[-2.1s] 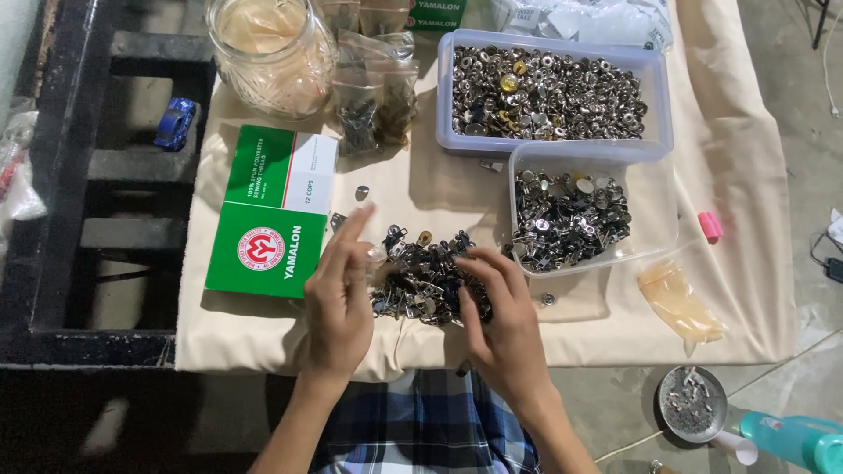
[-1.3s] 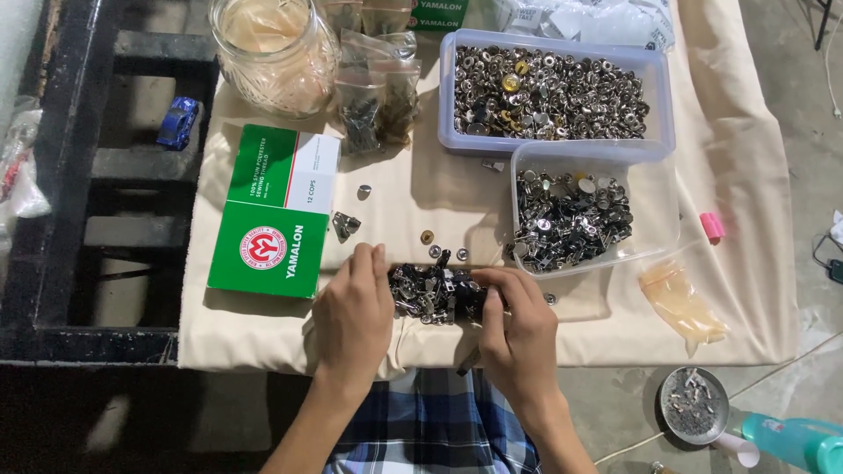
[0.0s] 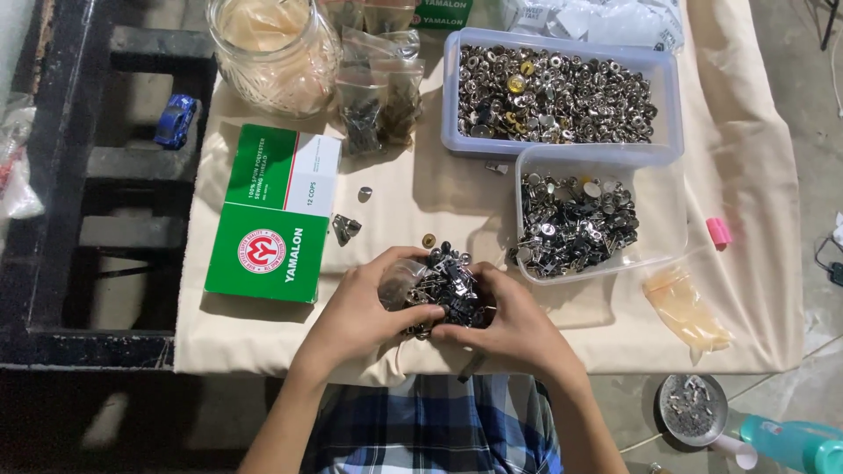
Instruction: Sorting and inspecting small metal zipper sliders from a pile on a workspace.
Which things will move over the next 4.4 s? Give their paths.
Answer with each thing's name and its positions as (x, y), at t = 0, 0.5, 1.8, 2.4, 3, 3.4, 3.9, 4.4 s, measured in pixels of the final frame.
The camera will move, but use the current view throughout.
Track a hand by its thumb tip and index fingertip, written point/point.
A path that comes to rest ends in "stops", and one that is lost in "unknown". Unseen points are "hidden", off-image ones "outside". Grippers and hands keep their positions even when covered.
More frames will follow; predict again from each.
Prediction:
small clear plastic bag of metal parts: (399, 282) (393, 279) (383, 293) (411, 307) (403, 299) (397, 302) hidden hidden
left hand: (445, 319)/(431, 257) (425, 292)/(433, 257) (432, 291)/(434, 282) (442, 328)/(429, 301) (436, 314)/(440, 267) (441, 308)/(441, 286) (407, 270)/(404, 274) (418, 277)/(431, 241)
right hand: (436, 337)/(460, 280) (468, 304)/(466, 278) (475, 280)/(459, 275) (453, 312)/(458, 294) (447, 311)/(457, 292) (462, 293)/(464, 278) (463, 304)/(481, 269) (456, 310)/(454, 273)

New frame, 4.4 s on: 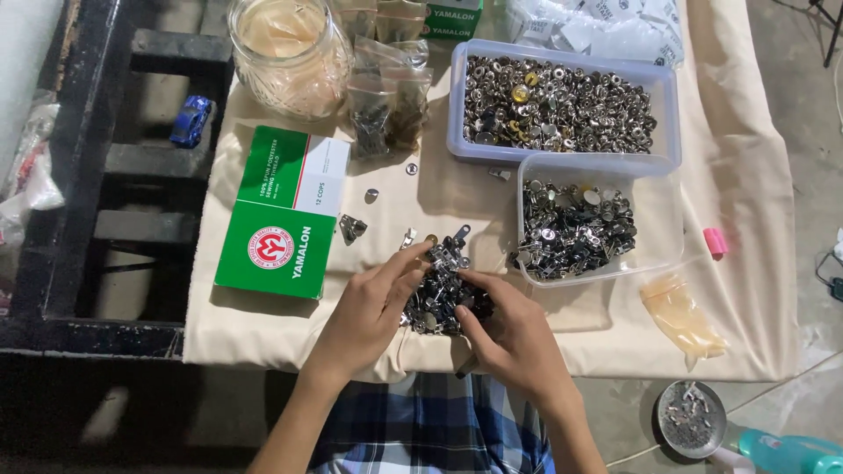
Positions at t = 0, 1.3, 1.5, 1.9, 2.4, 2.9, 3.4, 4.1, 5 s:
left hand: (421, 276)/(434, 243) (413, 268)/(426, 252) (410, 264)/(422, 257) (419, 271)/(429, 269) (419, 266)/(422, 263) (421, 272)/(423, 270) (399, 263)/(407, 272) (404, 274)/(381, 248) (420, 271)/(408, 255)
right hand: (457, 310)/(456, 274) (478, 312)/(465, 266) (471, 304)/(466, 261) (470, 299)/(464, 284) (479, 296)/(467, 285) (493, 301)/(471, 268) (480, 299)/(464, 276) (469, 306)/(463, 291) (451, 327)/(441, 303)

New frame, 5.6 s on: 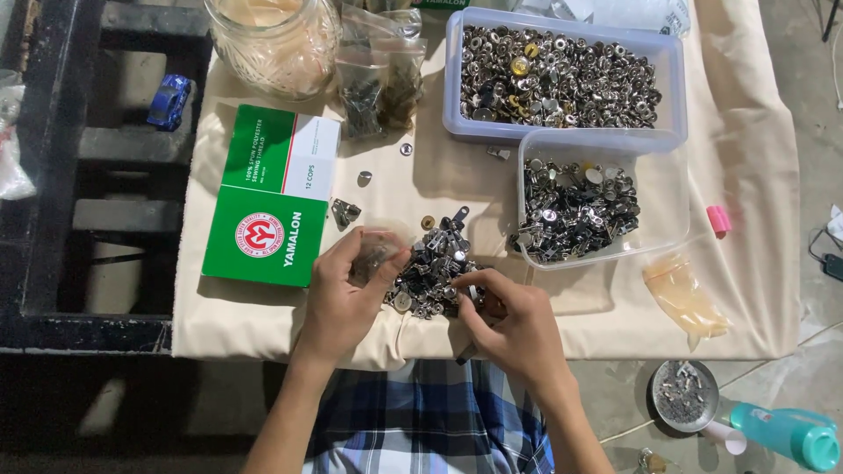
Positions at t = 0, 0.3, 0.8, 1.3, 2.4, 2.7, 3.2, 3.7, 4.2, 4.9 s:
small clear plastic bag of metal parts: (374, 255) (372, 247) (378, 261) (388, 261) (385, 254) (384, 254) (390, 269) (379, 259) (369, 259) (404, 273)
left hand: (411, 251)/(398, 247) (402, 241)/(392, 243) (426, 269)/(394, 262) (428, 256)/(406, 247) (414, 244)/(398, 251) (413, 248)/(397, 259) (425, 262)/(406, 268) (418, 260)/(398, 242) (398, 244)/(378, 247) (428, 258)/(424, 268)
right hand: (460, 303)/(451, 290) (462, 314)/(447, 301) (472, 306)/(470, 295) (450, 292)/(447, 263) (452, 275)/(442, 252) (453, 301)/(452, 278) (445, 301)/(448, 274) (465, 301)/(470, 273) (456, 298)/(457, 278) (443, 302)/(456, 268)

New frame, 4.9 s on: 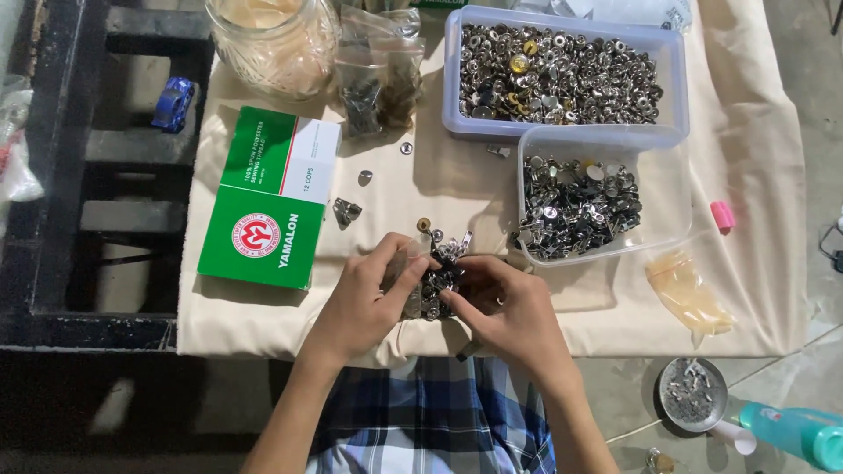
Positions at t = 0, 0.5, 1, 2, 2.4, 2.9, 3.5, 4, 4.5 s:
left hand: (427, 255)/(424, 265) (442, 286)/(414, 240) (419, 283)/(403, 262) (418, 275)/(398, 255) (436, 294)/(421, 261) (427, 281)/(421, 262) (408, 265)/(390, 272) (425, 286)/(430, 271) (419, 281)/(411, 275)
right hand: (442, 299)/(456, 265) (469, 279)/(462, 262) (464, 287)/(462, 283) (457, 289)/(459, 272) (468, 280)/(466, 273) (474, 279)/(475, 271) (470, 289)/(473, 274) (476, 282)/(470, 266) (448, 303)/(462, 282)

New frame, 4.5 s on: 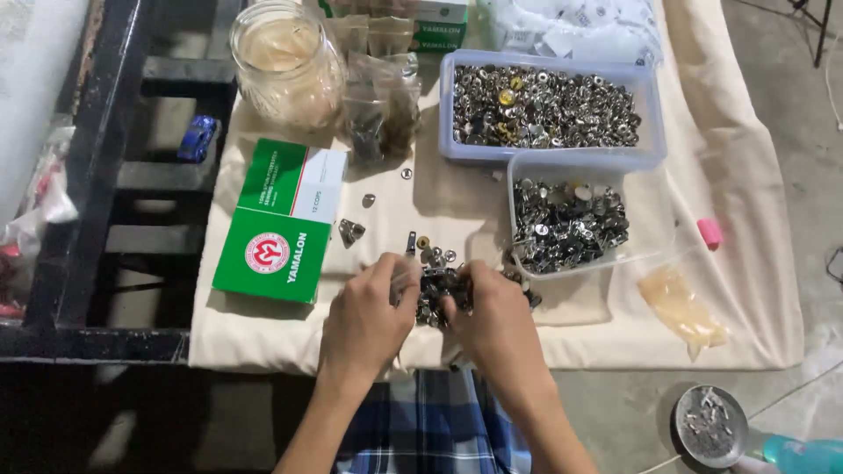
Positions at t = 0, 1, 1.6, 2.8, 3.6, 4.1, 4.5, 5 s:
small clear plastic bag of metal parts: (403, 280) (393, 274) (395, 275) (386, 259) (412, 281) (411, 283) (371, 260) (378, 264)
pile of metal zipper sliders and fasteners: (440, 292) (438, 282) (438, 283) (430, 280) (446, 279) (448, 277) (421, 280) (437, 282)
left hand: (416, 279)/(408, 276) (397, 272)/(411, 246) (390, 280)/(398, 268) (409, 256)/(406, 233) (438, 293)/(428, 266) (437, 294)/(426, 274) (381, 236)/(388, 251) (417, 267)/(392, 255)
right hand: (444, 302)/(458, 282) (483, 286)/(458, 266) (473, 287)/(462, 277) (451, 273)/(443, 255) (451, 279)/(450, 277) (443, 287)/(446, 283) (434, 286)/(436, 265) (458, 275)/(460, 273)

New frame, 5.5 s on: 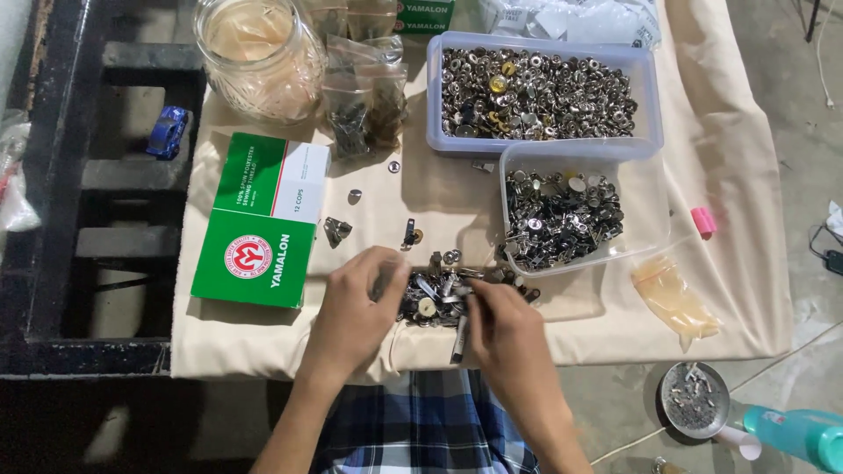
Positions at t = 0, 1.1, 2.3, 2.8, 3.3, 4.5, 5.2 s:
small clear plastic bag of metal parts: (385, 279) (399, 297) (390, 287) (395, 282) (375, 279) (398, 295) (397, 292)
left hand: (407, 266)/(408, 268) (420, 295)/(426, 284) (419, 288)/(415, 274) (399, 283)/(408, 277) (391, 265)/(392, 267) (433, 301)/(411, 276) (416, 279)/(415, 242)
right hand: (469, 306)/(467, 281) (467, 297)/(457, 284) (477, 286)/(470, 270) (443, 309)/(454, 285) (461, 291)/(454, 274) (465, 313)/(449, 304) (455, 305)/(447, 259)

